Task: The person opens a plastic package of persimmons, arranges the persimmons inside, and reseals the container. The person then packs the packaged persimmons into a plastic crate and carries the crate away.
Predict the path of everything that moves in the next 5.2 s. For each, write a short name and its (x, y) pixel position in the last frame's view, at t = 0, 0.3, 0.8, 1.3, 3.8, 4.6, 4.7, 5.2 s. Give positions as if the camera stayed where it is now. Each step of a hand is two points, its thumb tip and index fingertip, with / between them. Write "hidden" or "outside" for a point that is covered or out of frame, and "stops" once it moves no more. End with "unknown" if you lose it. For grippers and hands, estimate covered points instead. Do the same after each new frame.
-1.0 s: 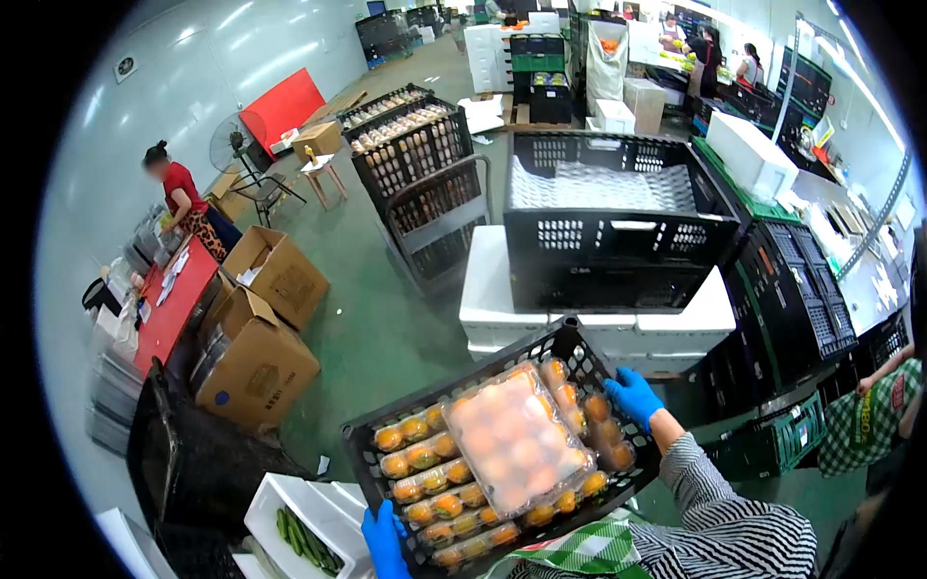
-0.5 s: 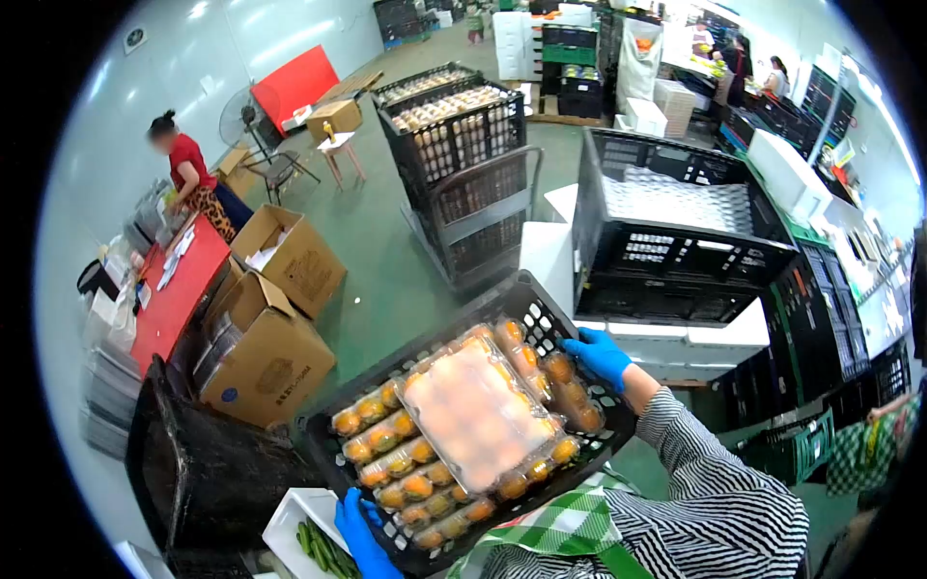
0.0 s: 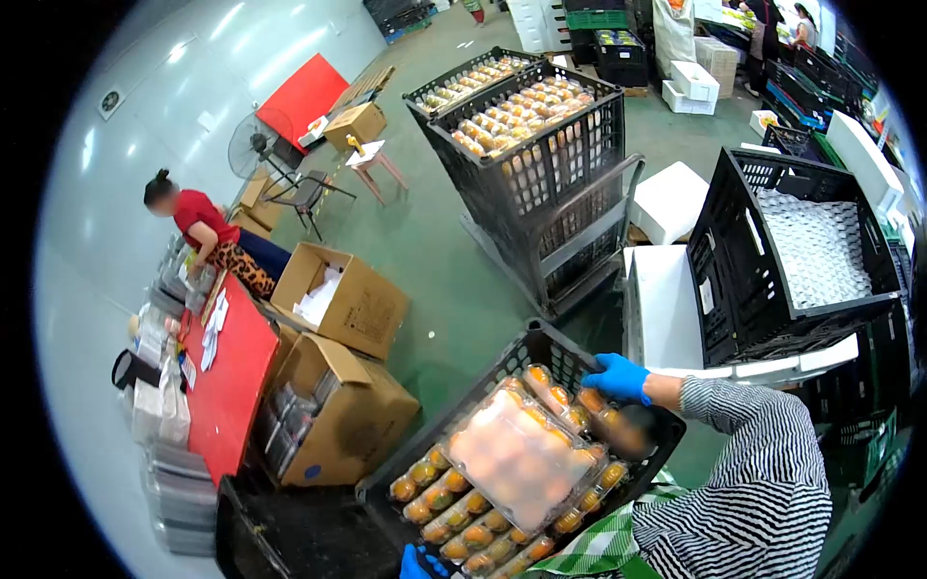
black plastic crate of packaged persimmons: (517, 463) (448, 386) (445, 116) (558, 46) (662, 79) (670, 92) stops
left hand: (380, 522)/(394, 525) (334, 468)/(349, 474) (230, 237)/(267, 230) (414, 61)/(398, 66) (643, 78)/(641, 70) (685, 95)/(676, 86) stops
right hand: (580, 382)/(582, 373) (474, 289)/(489, 276) outside/(484, 9) outside (702, 83)/(702, 79) stops

